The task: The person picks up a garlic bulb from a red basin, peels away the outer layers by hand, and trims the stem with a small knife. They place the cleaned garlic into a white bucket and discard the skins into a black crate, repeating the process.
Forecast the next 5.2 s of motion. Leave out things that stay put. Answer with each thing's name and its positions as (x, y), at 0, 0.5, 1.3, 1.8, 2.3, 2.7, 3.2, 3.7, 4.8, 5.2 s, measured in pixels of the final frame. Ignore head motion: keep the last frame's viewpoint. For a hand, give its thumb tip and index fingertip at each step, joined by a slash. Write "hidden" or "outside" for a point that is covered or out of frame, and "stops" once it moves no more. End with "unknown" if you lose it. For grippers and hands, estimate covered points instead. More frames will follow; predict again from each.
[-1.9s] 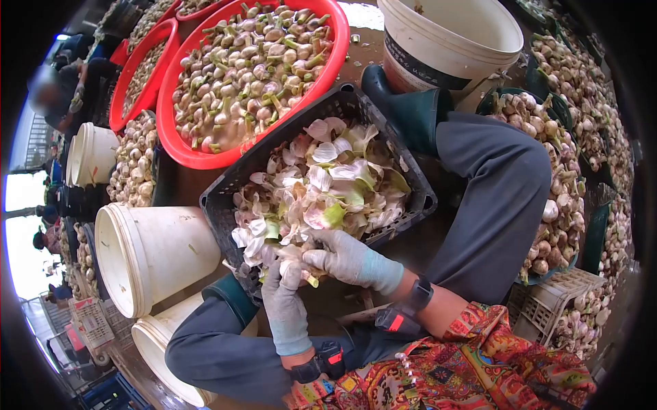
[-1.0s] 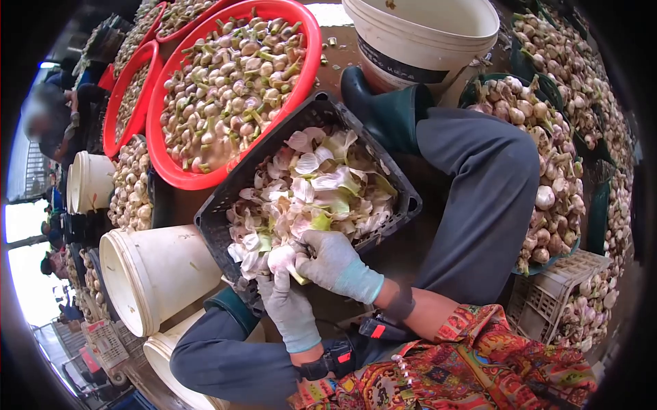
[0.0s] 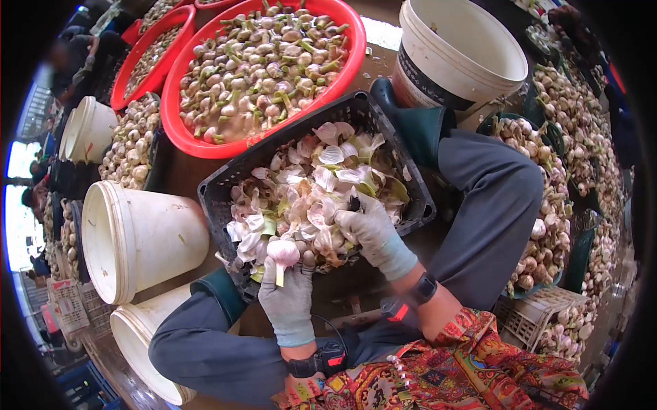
small dark-handled knife: (354, 204) (348, 213) hidden hidden hidden hidden (314, 202) (306, 249) (330, 232) (338, 227)
garlic bulb with green stem: hidden hidden hidden (259, 125) (259, 125) (255, 134) (283, 211) (284, 259) (307, 257) (285, 254)
left hand: (266, 263)/(278, 243) (259, 271)/(271, 250) (256, 129)/(248, 121) (235, 131)/(239, 127) (249, 125)/(250, 115) (259, 132)/(256, 124) (269, 204)/(281, 193) (265, 257)/(284, 251) (310, 260)/(305, 239) (275, 268)/(267, 242)
right hand: (337, 218)/(332, 213) (332, 217)/(333, 212) (326, 210)/(329, 216) (327, 203)/(332, 214) (341, 211)/(339, 205) (335, 203)/(336, 200) (325, 228)/(317, 204) (311, 258)/(299, 245) (323, 237)/(319, 227) (335, 229)/(347, 215)

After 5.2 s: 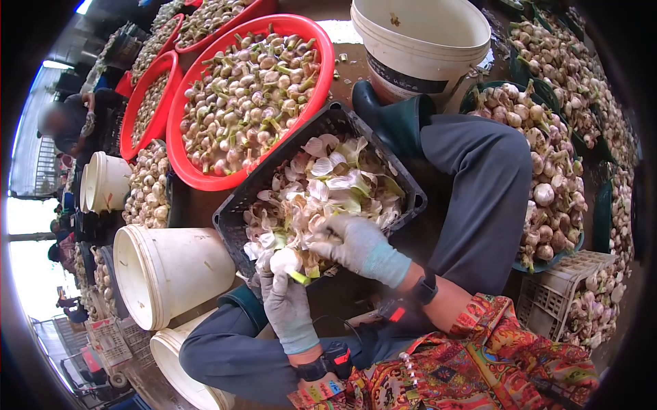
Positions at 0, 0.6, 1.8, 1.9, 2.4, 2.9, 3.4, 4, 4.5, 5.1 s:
small dark-handled knife: (326, 232) (327, 229) (345, 214) (343, 220) (330, 223) (316, 227) (302, 231) hidden hidden hidden
garlic bulb with green stem: (285, 262) (302, 251) (260, 255) (241, 258) hidden hidden hidden hidden hidden hidden
large garlic bulb with green stem: hidden hidden hidden hidden hidden (235, 139) (287, 243) (300, 261) (291, 261) (270, 266)
left hand: (275, 276)/(269, 254) (293, 259)/(291, 242) (262, 268)/(267, 256) (237, 272)/(241, 260) (211, 155)/(213, 148) (236, 139)/(233, 135) (268, 246)/(284, 234) (278, 263)/(296, 256) (295, 265)/(289, 249) (249, 285)/(268, 261)
right hand: (323, 234)/(334, 220) (320, 241)/(321, 242) (326, 220)/(330, 216) (323, 231)/(329, 222) (321, 241)/(326, 238) (314, 224)/(321, 224) (312, 246)/(305, 227) (319, 270)/(312, 250) (309, 252)/(305, 244) (333, 229)/(339, 214)

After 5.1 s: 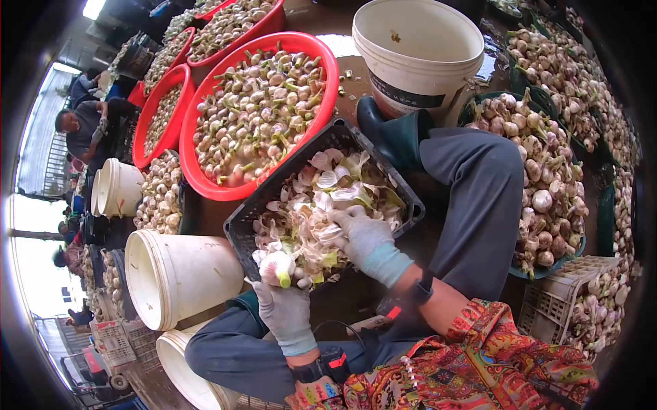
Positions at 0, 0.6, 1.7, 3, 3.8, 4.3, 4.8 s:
small dark-handled knife: hidden (325, 239) (318, 256) (313, 249) (334, 231) hidden hidden
large garlic bulb with green stem: (276, 268) (300, 252) (304, 264) (295, 252) (237, 277) hidden hidden
left hand: (256, 283)/(274, 263) (289, 262)/(297, 247) (305, 274)/(293, 264) (291, 261)/(288, 255) (236, 295)/(240, 282) (172, 203)/(175, 198) (252, 140)/(256, 146)
right hand: (336, 236)/(341, 223) (313, 245)/(319, 247) (312, 260)/(316, 250) (312, 256)/(316, 248) (326, 238)/(324, 230) (318, 244)/(320, 237) (318, 231)/(318, 227)

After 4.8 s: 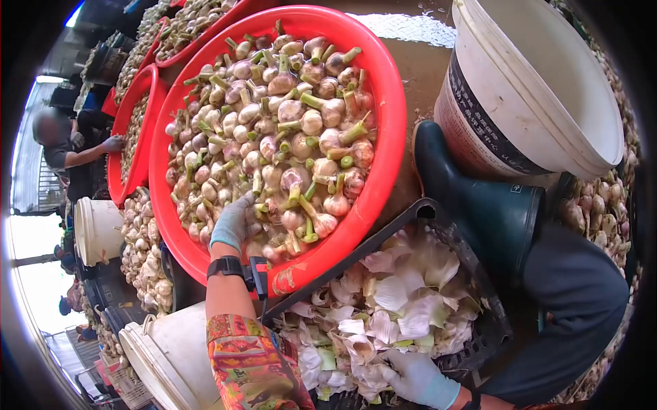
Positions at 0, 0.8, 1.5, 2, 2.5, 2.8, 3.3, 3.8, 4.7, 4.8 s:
small dark-handled knife: hidden (375, 409) (392, 407) (405, 405) (400, 388) (416, 395) (403, 392) (436, 362) hidden hidden
garlic bulb with long stem: hidden outside outside outside outside outside (376, 407) (348, 409) hidden hidden
left hand: (251, 193)/(256, 197) outside/(347, 395) outside/(346, 406) outside outside/(369, 407) outside outside/(364, 402) outside/(338, 407) (226, 240)/(226, 235) (240, 216)/(233, 223)
right hand: (382, 374)/(378, 359) outside/(372, 402) outside/(392, 406) outside/(377, 408) (390, 399)/(388, 383) outside/(407, 390) (395, 405)/(400, 394) (416, 377)/(416, 365) (389, 386)/(392, 375) (385, 377)/(390, 368)

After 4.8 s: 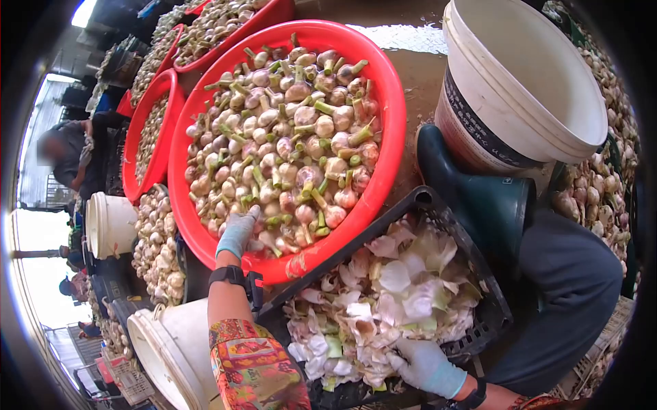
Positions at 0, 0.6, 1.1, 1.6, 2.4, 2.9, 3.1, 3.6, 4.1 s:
small dark-handled knife: hidden hidden hidden (407, 394) (407, 382) (407, 375) (418, 358) (414, 360) hidden
garlic bulb with green stem: hidden (357, 360) (370, 409) outside (356, 405) (382, 383) (370, 389) outside hidden
left hand: (256, 210)/(249, 217) (351, 352)/(356, 349) (362, 401)/(370, 404) outside/(373, 399) outside/(348, 403) (389, 399)/(380, 383) (369, 403)/(364, 391) outside (262, 207)/(261, 209)
right hand: (389, 359)/(395, 351) (402, 386)/(401, 351) (387, 404)/(373, 390) outside/(390, 396) (410, 368)/(419, 349) (402, 384)/(402, 372) (411, 361)/(413, 350) (408, 369)/(413, 359) (398, 362)/(403, 354)

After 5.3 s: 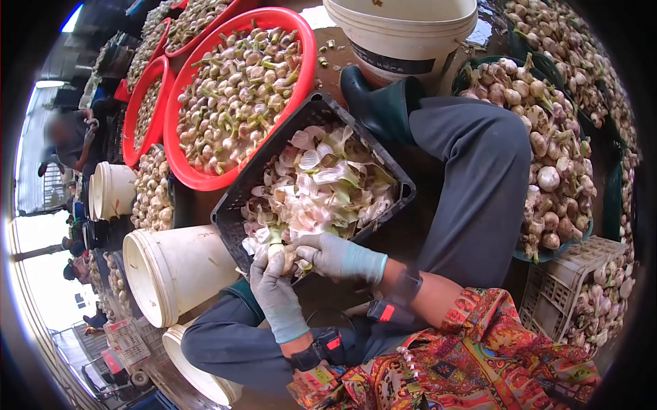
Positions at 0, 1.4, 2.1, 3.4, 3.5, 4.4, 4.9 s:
small dark-handled knife: (293, 247) hidden (305, 233) (314, 228) (310, 232) (301, 241) (296, 246)
garlic bulb with green stem: (280, 258) (257, 258) (284, 236) (151, 278) (123, 283) hidden hidden
small garlic bulb: hidden hidden hidden hidden hidden (252, 201) (280, 260)
left hand: (275, 256)/(271, 248) (241, 275)/(242, 252) (282, 249)/(281, 239) (160, 292)/(158, 277) (133, 246)/(137, 228) (250, 202)/(251, 193) (277, 261)/(277, 253)
right hand: (299, 248)/(294, 244) (306, 236)/(313, 215) (305, 238)/(308, 232) (305, 237)/(312, 229) (301, 240)/(308, 232) (289, 217)/(285, 199) (297, 247)/(298, 253)

